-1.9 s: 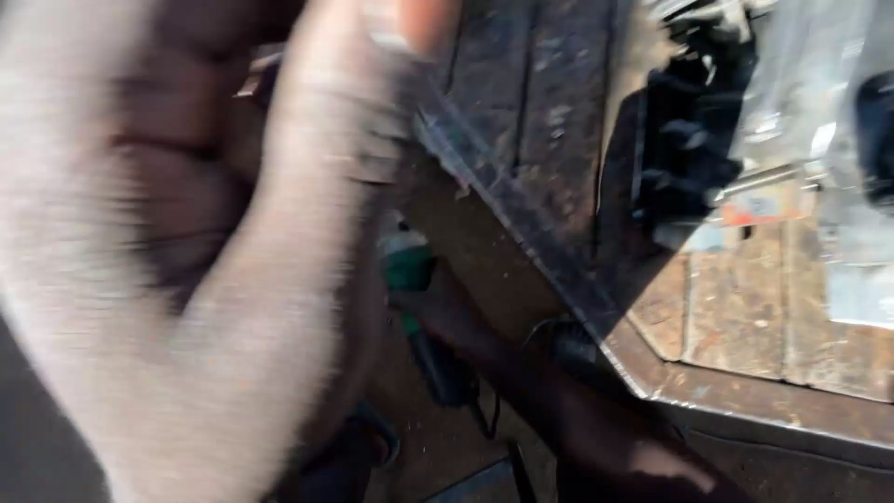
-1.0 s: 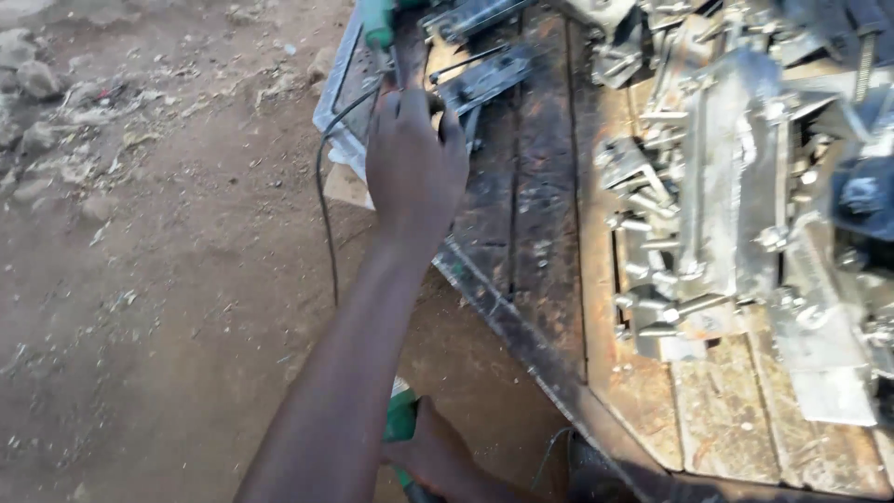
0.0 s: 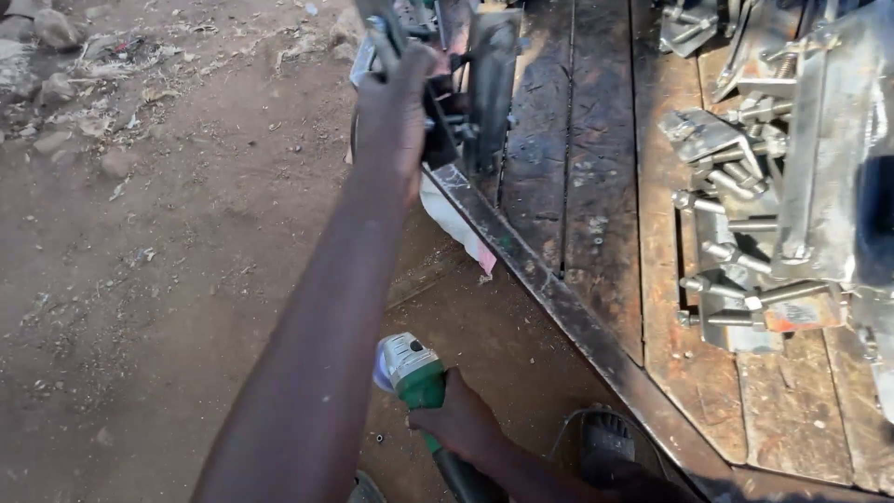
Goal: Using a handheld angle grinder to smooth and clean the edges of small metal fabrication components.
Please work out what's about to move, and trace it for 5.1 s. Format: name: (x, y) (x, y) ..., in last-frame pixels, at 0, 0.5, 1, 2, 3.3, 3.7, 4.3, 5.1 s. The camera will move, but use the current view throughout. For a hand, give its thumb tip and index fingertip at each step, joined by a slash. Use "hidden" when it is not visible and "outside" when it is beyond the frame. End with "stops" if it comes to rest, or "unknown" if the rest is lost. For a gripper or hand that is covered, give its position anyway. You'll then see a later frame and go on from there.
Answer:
green angle grinder: (423, 395) (434, 401) (418, 428) (419, 429) (422, 439) stops
welded metal bracket with bolts: (416, 81) (246, 274) (303, 406) (347, 403) (344, 394) (350, 393) (342, 398) (346, 410)
left hand: (433, 56)/(422, 63) (286, 269)/(266, 253) (249, 391)/(278, 389) (309, 379)/(325, 378) (303, 378)/(319, 382) (309, 379)/(328, 374) (300, 380)/(316, 381) (320, 402)/(323, 403)
right hand: (406, 421)/(432, 390) (416, 421)/(437, 386) (404, 452)/(412, 419) (403, 468)/(404, 425) (412, 467)/(420, 423) (407, 471)/(415, 426) (417, 477)/(417, 434) (421, 478)/(413, 427)

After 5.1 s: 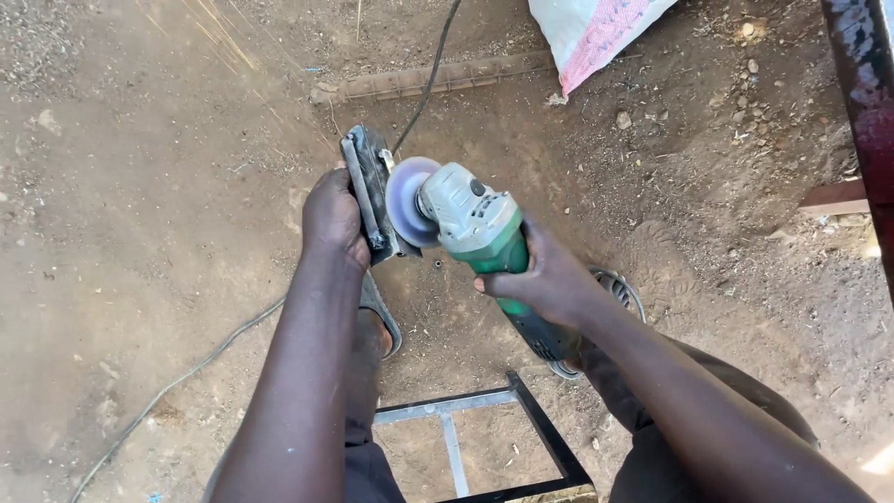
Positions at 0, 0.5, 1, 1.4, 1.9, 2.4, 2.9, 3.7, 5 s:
green angle grinder: (496, 254) (505, 250) (507, 254) (504, 241) (500, 254) (501, 253) (502, 243) (502, 239) (513, 246)
welded metal bracket with bolts: (374, 193) (390, 201) (398, 208) (396, 198) (391, 204) (390, 206) (396, 202) (386, 195) (387, 201)
left hand: (360, 172)/(364, 175) (368, 168)/(376, 180) (368, 167)/(380, 175) (373, 160)/(389, 173) (367, 169)/(384, 180) (361, 169)/(388, 178) (370, 170)/(393, 176) (371, 172)/(385, 177) (365, 174)/(380, 186)
right hand: (486, 296)/(486, 239) (490, 283)/(494, 225) (493, 283)/(494, 230) (491, 278)/(492, 231) (491, 287)/(489, 239) (490, 288)/(490, 236) (490, 282)/(491, 227) (493, 280)/(494, 227) (501, 279)/(504, 220)

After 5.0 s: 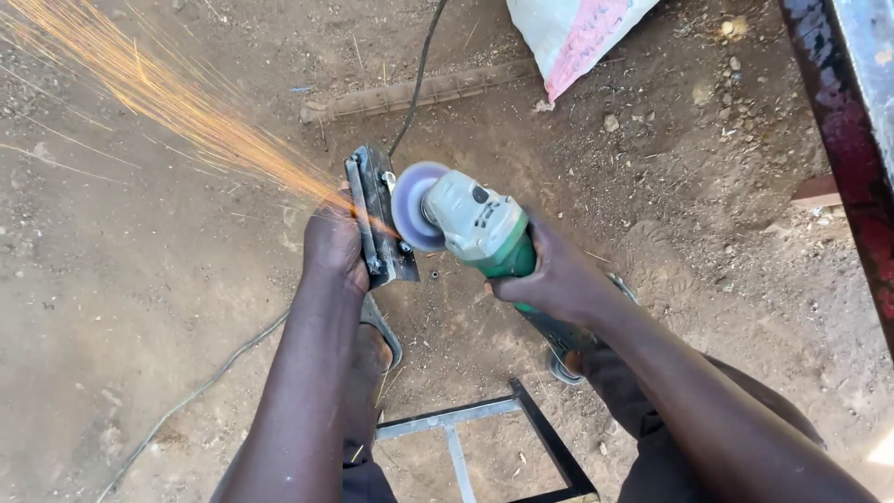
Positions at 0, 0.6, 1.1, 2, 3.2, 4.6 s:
green angle grinder: (503, 256) (532, 217) (534, 217) (532, 210) (491, 299) (500, 262)
welded metal bracket with bolts: (379, 217) (422, 219) (430, 243) (409, 224) (320, 171) (338, 180)
left hand: (355, 191)/(371, 202) (406, 175)/(415, 192) (423, 193)/(426, 214) (407, 176)/(415, 196) (277, 123)/(296, 135) (316, 143)/(325, 159)
right hand: (492, 289)/(493, 231) (507, 246)/(529, 196) (507, 245)/(531, 190) (508, 244)/(528, 196) (497, 350)/(470, 287) (490, 293)/(503, 244)

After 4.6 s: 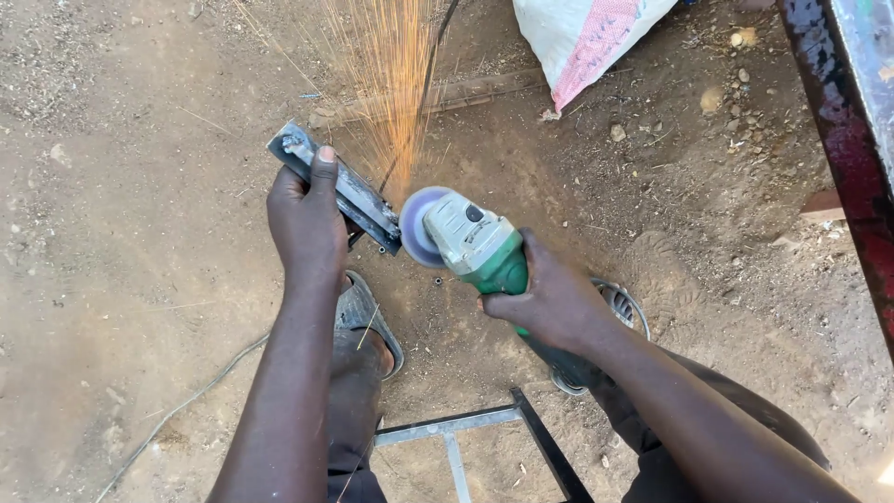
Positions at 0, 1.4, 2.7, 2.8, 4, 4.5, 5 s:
green angle grinder: (499, 272) (476, 289) (498, 267) (503, 255) (527, 229) stops
welded metal bracket with bolts: (339, 189) (321, 177) (344, 189) (355, 199) (427, 249) (435, 256) (429, 247)
left hand: (318, 152)/(327, 168) (295, 149)/(301, 157) (316, 156)/(332, 161) (323, 156)/(342, 163) (450, 244)/(439, 234) (458, 246)/(447, 234) (450, 238)/(445, 227)
right hand: (487, 303)/(502, 254) (471, 330)/(481, 271) (485, 295)/(499, 242) (490, 289)/(505, 236) (510, 265)/(535, 209) stops

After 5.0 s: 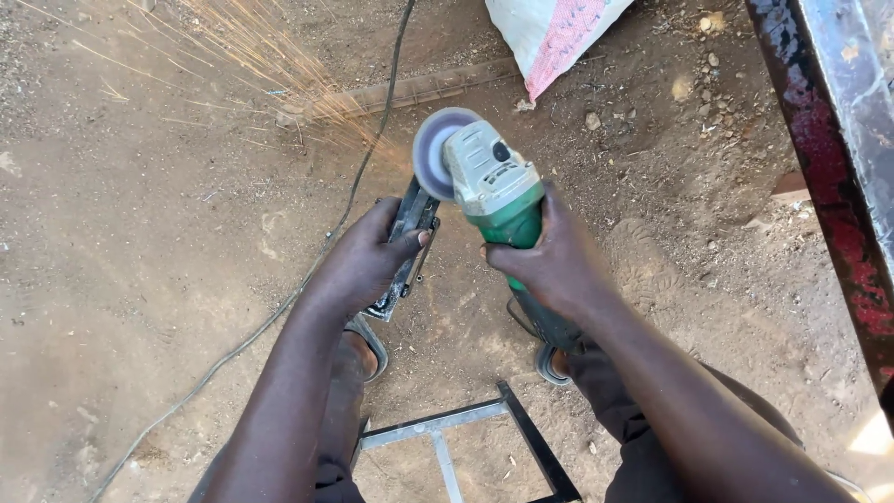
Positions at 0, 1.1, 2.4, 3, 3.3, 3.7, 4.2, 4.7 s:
green angle grinder: (508, 224) (518, 222) (518, 243) (521, 237) (527, 233) (526, 229) (520, 249) (507, 255)
welded metal bracket with bolts: (407, 245) (390, 227) (370, 203) (372, 192) (373, 184) (358, 170) (345, 201) (348, 210)
left hand: (428, 234)/(423, 223) (407, 244)/(403, 223) (385, 219)/(388, 202) (384, 210)/(385, 189) (380, 207)/(384, 185) (365, 190)/(366, 169) (301, 147)/(336, 172) (319, 144)/(348, 186)
right hand: (492, 260)/(516, 196) (502, 261)/(527, 200) (511, 268)/(501, 228) (509, 262)/(507, 217) (515, 255)/(510, 218) (517, 245)/(507, 221) (524, 238)/(484, 253) (518, 240)/(477, 266)

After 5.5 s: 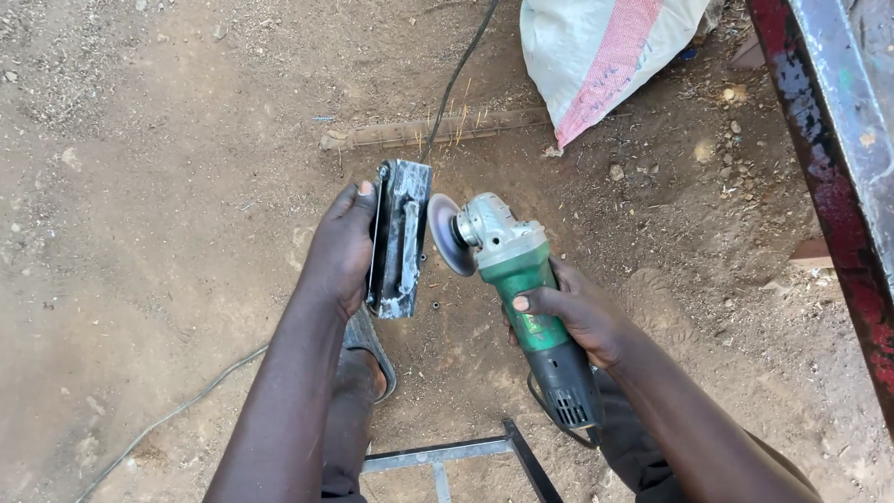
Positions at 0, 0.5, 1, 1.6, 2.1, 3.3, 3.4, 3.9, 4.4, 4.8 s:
green angle grinder: (522, 289) (544, 257) (534, 262) (532, 265) (572, 244) (593, 231) (592, 232) (557, 248) (545, 255) (539, 254)
welded metal bracket with bolts: (398, 239) (421, 248) (449, 258) (446, 251) (435, 264) (409, 195) (403, 193) (399, 223) (440, 256) (446, 263)
left hand: (367, 184)/(391, 199) (417, 211)/(430, 220) (414, 202)/(450, 222) (401, 192)/(453, 207) (452, 278)/(430, 247) (394, 219)/(392, 178) (384, 223)/(388, 186) (389, 192)/(398, 189) (413, 203)/(441, 219) (417, 207)/(451, 227)
right hand: (523, 314)/(509, 280) (516, 277)/(541, 236) (511, 288)/(546, 245) (512, 289)/(547, 245) (531, 253)/(569, 229) (551, 232)/(590, 218) (550, 233)/(588, 217) (520, 263)/(558, 227) (514, 270)/(549, 221) (516, 277)/(545, 226)

